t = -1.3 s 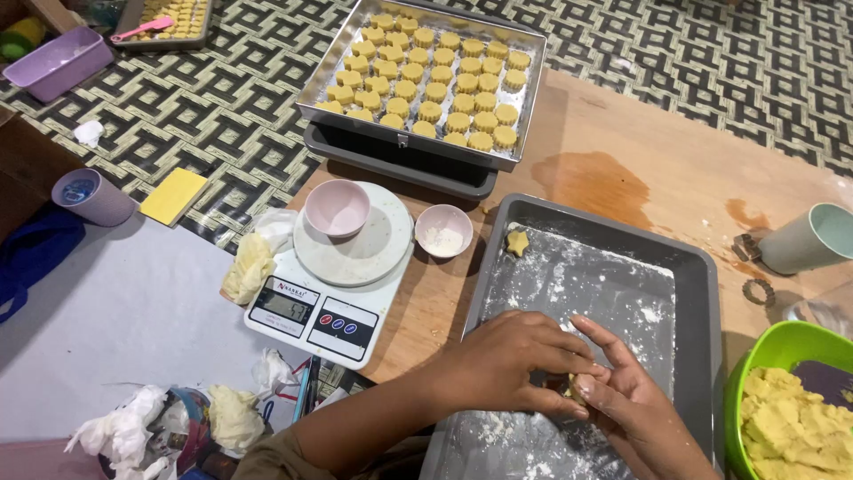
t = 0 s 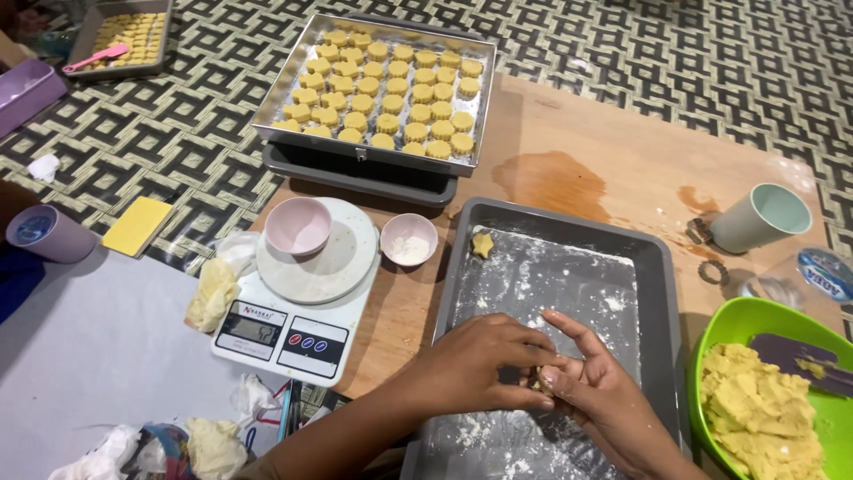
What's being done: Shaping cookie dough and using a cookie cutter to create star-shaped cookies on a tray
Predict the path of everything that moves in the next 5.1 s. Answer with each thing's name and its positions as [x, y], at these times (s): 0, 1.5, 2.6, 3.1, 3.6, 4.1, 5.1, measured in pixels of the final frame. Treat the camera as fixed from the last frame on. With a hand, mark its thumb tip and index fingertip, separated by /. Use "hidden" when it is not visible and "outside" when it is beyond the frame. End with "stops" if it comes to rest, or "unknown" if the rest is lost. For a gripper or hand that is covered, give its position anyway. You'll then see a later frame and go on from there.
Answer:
left hand: [545, 408]/[564, 362] [540, 410]/[548, 381] [537, 406]/[558, 369] [515, 394]/[541, 356] [519, 393]/[545, 357] [519, 393]/[544, 359] [530, 402]/[548, 365]
right hand: [547, 368]/[546, 313] [559, 365]/[545, 317] [530, 364]/[525, 316] [533, 358]/[521, 308] [534, 360]/[523, 307] stops

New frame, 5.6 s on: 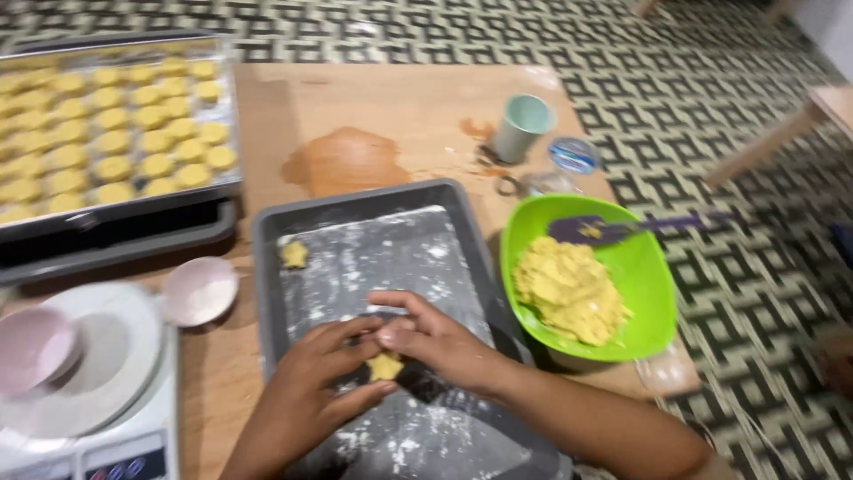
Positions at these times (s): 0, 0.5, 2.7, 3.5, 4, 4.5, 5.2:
star-shaped dough piece: [385, 365] [369, 362] [360, 386] [360, 386] [360, 386] [360, 386] hidden
dark green bowl with flour bag: hidden hidden hidden hidden hidden [579, 125] [396, 261]
blue plastic spoon: hidden hidden hidden hidden hidden [664, 188] [462, 267]
left hand: [393, 389]/[395, 344] [375, 386]/[384, 334] [360, 353]/[359, 330] [360, 351]/[364, 329] [356, 355]/[362, 335] [310, 339]/[319, 298] [307, 328]/[293, 268]
right hand: [385, 335]/[370, 300] [456, 361]/[435, 304] unknown

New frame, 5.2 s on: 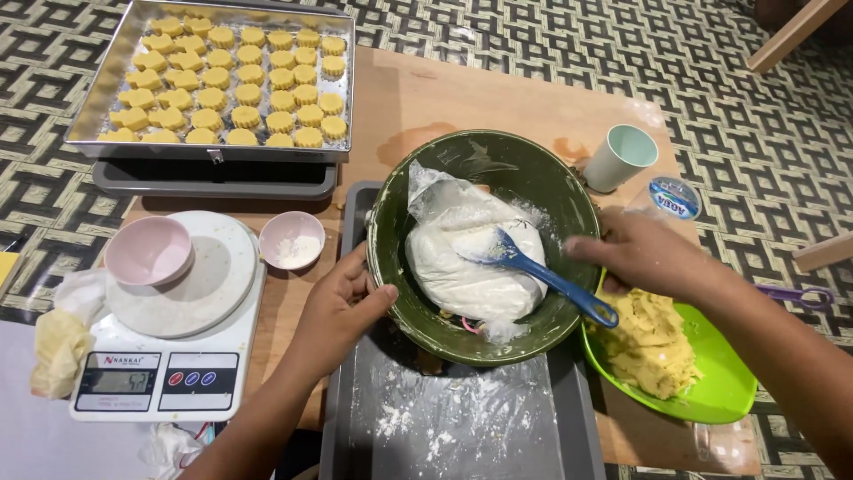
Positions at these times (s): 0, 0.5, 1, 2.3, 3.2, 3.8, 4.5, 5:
dark green bowl with flour bag: [482, 248] [485, 251] [484, 251] [498, 245] [486, 257] [463, 254] [455, 253] [464, 254]
blue plastic spoon: [540, 271] [533, 260] [556, 238] [530, 234] [552, 269] [712, 327] [759, 342] [671, 278]
left hand: [393, 288]/[388, 232] [398, 298]/[385, 234] [400, 300]/[386, 235] [422, 301]/[402, 228] [402, 294]/[387, 227] [389, 289]/[379, 223] stops
right hand: [565, 245]/[591, 256] [539, 289]/[545, 245] [585, 244]/[602, 247] [532, 243]/[531, 230] [576, 292]/[571, 274] [747, 373]/[747, 347] [789, 396]/[803, 362] [716, 319]/[707, 286]

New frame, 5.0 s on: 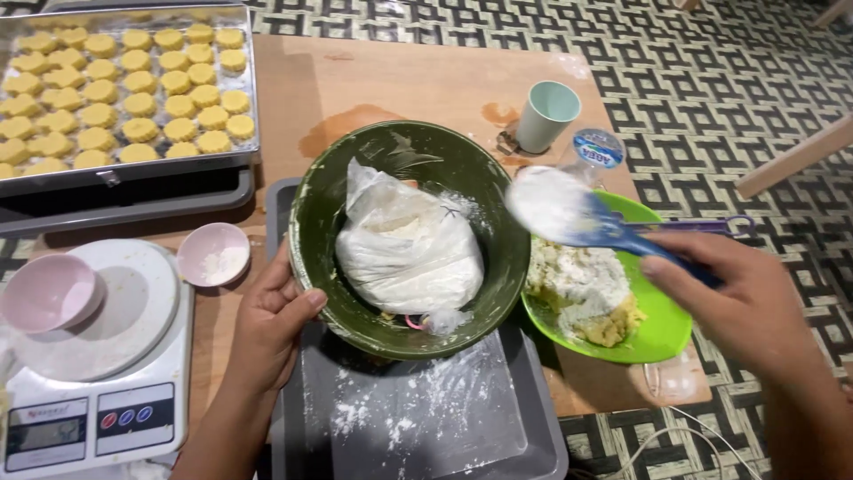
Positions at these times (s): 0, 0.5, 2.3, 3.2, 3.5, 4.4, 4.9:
dark green bowl with flour bag: [408, 240] [415, 240] hidden [701, 363] [697, 364] [692, 365] [837, 255]
blue plastic spoon: [606, 232] [482, 234] hidden hidden hidden [657, 434] outside
left hand: [324, 295]/[303, 226] [323, 290]/[298, 227] [375, 299]/[374, 240] [496, 307]/[515, 272] [488, 333]/[507, 300] [237, 368]/[244, 339] [250, 354]/[252, 346]
right hand: [649, 266]/[640, 234] [494, 186]/[498, 174] unknown

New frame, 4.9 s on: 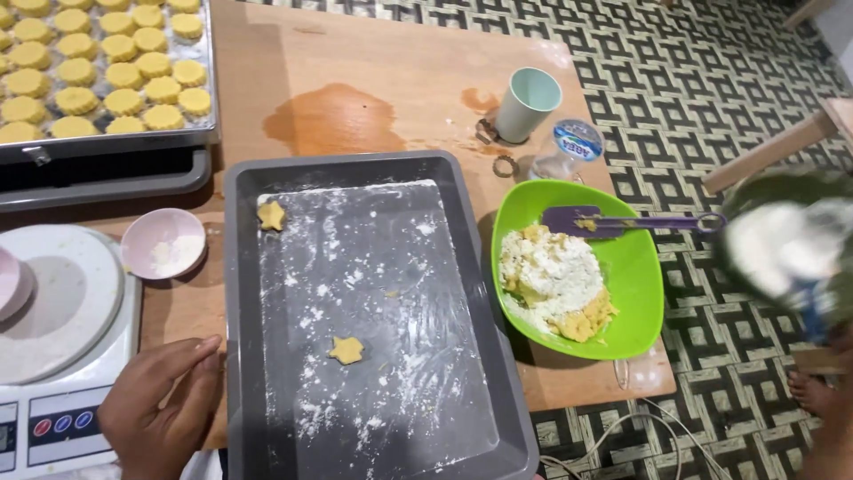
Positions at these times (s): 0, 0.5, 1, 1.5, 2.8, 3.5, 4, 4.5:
dark green bowl with flour bag: [793, 251] [678, 10] [356, 57] [353, 74] stops
blue plastic spoon: [809, 293] [756, 24] [396, 98] [393, 105] stops
right hand: [814, 317]/[802, 336] outside/[725, 6] [437, 88]/[439, 95] [502, 93]/[514, 38] [572, 273]/[551, 248] [542, 328]/[556, 234] [593, 282]/[578, 261] [603, 284]/[568, 233]

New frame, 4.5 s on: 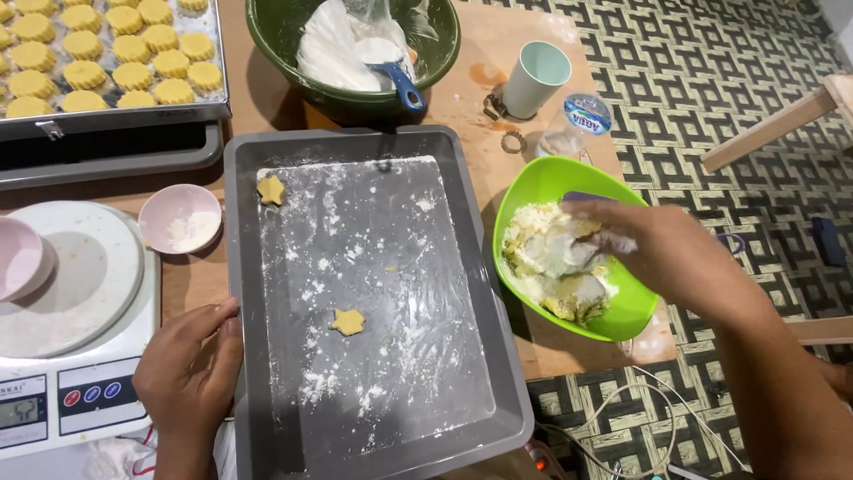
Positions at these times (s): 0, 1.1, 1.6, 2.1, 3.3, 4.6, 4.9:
lime green bowl: [576, 249] [584, 252] [584, 252] [585, 248] [581, 255] [590, 265] [590, 265]
lump of yellow dough: [556, 261] [561, 262] [554, 264] [558, 254] [548, 272] [565, 288] [561, 284]
clear Aqua water cup: [577, 125] [577, 125] [577, 125] [577, 125] [577, 125] [602, 137] [628, 135]
left hand: [228, 319]/[228, 304] [305, 307]/[316, 280] [501, 236]/[494, 242] [501, 241]/[492, 239] [577, 163]/[546, 129] [636, 154]/[618, 121] [665, 142]/[643, 120]
right hand: [601, 249]/[567, 199] [586, 275]/[565, 222] [568, 296]/[521, 236] [557, 221]/[535, 199] [557, 276]/[528, 227] [576, 280]/[529, 227] [576, 305]/[527, 232]

